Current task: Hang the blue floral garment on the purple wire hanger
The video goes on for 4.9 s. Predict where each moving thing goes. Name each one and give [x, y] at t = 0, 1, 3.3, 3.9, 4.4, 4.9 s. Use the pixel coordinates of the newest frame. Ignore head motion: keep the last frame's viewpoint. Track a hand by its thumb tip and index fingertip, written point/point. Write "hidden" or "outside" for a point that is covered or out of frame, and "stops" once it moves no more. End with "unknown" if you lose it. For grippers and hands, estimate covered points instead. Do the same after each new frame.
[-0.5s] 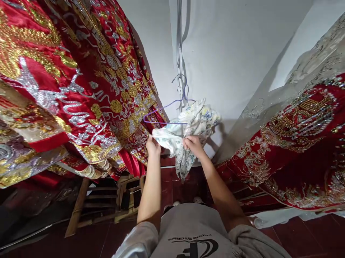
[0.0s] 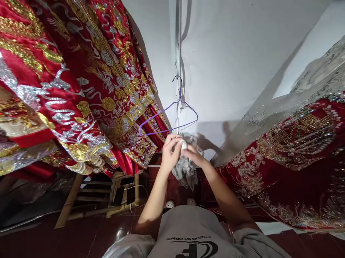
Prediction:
blue floral garment: [187, 163] [171, 153] [170, 172] [171, 147] [162, 145] [175, 134]
left hand: [181, 142]/[183, 143] [146, 132]/[148, 130] unknown
right hand: [180, 151]/[181, 153] [192, 128]/[191, 129] [183, 168]/[177, 162] [187, 149]/[181, 153] [171, 145]/[174, 152] [177, 149]/[175, 159]

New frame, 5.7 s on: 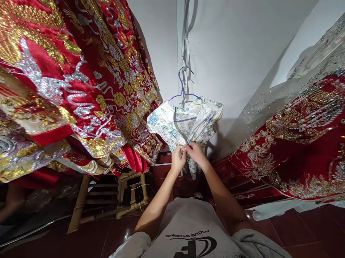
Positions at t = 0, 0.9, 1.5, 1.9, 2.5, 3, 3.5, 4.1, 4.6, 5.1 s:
blue floral garment: [185, 129] [182, 131] [182, 128] [193, 150] [193, 150] [184, 141] [191, 133] [195, 138] [182, 133] [188, 149]
purple wire hanger: [184, 104] [184, 104] [184, 104] [184, 104] [184, 104] [184, 104] [194, 100] [190, 98] [183, 92] [190, 110]
left hand: [186, 150]/[187, 149] [177, 125]/[176, 119] [139, 123]/[144, 130] [184, 131]/[184, 133] [184, 150]/[181, 154] [156, 130]/[152, 131] [161, 110]/[168, 104] [176, 89]/[176, 95] [176, 77]/[175, 79] [187, 86]/[190, 98]
right hand: [185, 145]/[188, 150] [183, 113]/[181, 118] [185, 139]/[186, 145] [190, 137]/[188, 138] [194, 118]/[191, 115] [201, 119]/[203, 123] [214, 118]/[220, 100] [209, 113]/[211, 119] unknown

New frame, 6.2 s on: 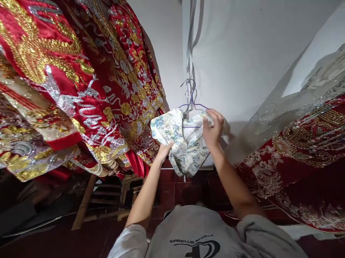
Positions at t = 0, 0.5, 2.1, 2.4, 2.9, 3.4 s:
blue floral garment: [186, 140] [181, 135] [181, 133] [194, 138] [199, 164] [191, 156]
left hand: [174, 142]/[171, 136] [168, 149]/[163, 147] [144, 112]/[149, 113] [175, 141]/[177, 141] [195, 144]/[196, 140] [170, 155]/[168, 155]
right hand: [202, 120]/[201, 117] [184, 149]/[185, 156] [188, 140]/[187, 145] [191, 145]/[192, 151] [194, 154]/[195, 153] [199, 129]/[198, 129]

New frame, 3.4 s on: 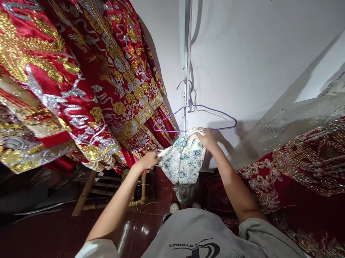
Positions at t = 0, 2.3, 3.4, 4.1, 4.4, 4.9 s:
blue floral garment: [184, 160] [188, 153] [195, 147] [191, 135] [188, 138] [179, 138]
purple wire hanger: [194, 117] [201, 112] [180, 109] [184, 113] stops
left hand: [164, 157]/[161, 157] [196, 97]/[193, 105] [169, 82]/[171, 82] [169, 114]/[170, 116] [164, 116]/[169, 113] [181, 158]/[180, 155]
right hand: [195, 132]/[194, 132] [214, 132]/[213, 133] [190, 97]/[199, 105] [181, 142]/[183, 150] [184, 135]/[182, 143] [181, 151]/[180, 158]

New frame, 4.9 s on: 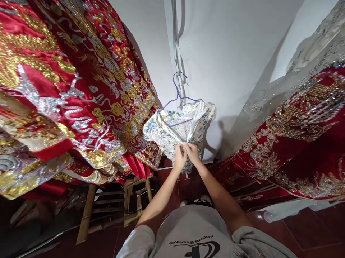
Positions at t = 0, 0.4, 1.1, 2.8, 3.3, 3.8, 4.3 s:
blue floral garment: [181, 131] [181, 131] [185, 127] [188, 163] [188, 156] [182, 143] [183, 141]
purple wire hanger: [179, 108] [179, 108] [179, 108] [179, 108] [179, 108] [179, 108] [187, 111]
left hand: [186, 150]/[185, 148] [188, 149]/[188, 152] [190, 152]/[190, 155] [186, 137]/[187, 138] [173, 158]/[172, 163] [158, 129]/[154, 133] [163, 125]/[160, 125]
right hand: [185, 142]/[185, 150] [185, 146]/[188, 149] [186, 129]/[188, 134] [183, 148]/[185, 151] [192, 119]/[191, 123] [199, 124]/[198, 125] [200, 129]/[199, 129]

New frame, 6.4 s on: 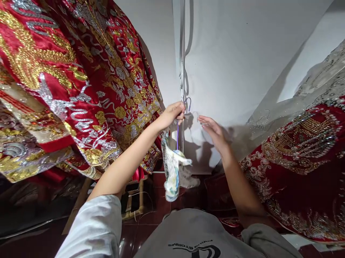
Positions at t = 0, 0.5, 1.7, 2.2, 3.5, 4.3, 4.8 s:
blue floral garment: [174, 168] [179, 161] [181, 137] [180, 141] [181, 135] [187, 146] [176, 172]
purple wire hanger: [178, 133] [190, 126] [183, 116] stops
left hand: [186, 103]/[182, 113] [190, 108]/[189, 110] [165, 137]/[165, 140] [178, 160]/[178, 158] [163, 111]/[164, 113] [157, 144]/[158, 147] [174, 147]/[175, 147]
right hand: [202, 125]/[198, 118] [199, 121]/[196, 119] [179, 141]/[178, 150] [177, 154]/[178, 162] [183, 135]/[182, 141] [187, 154]/[187, 160] unknown

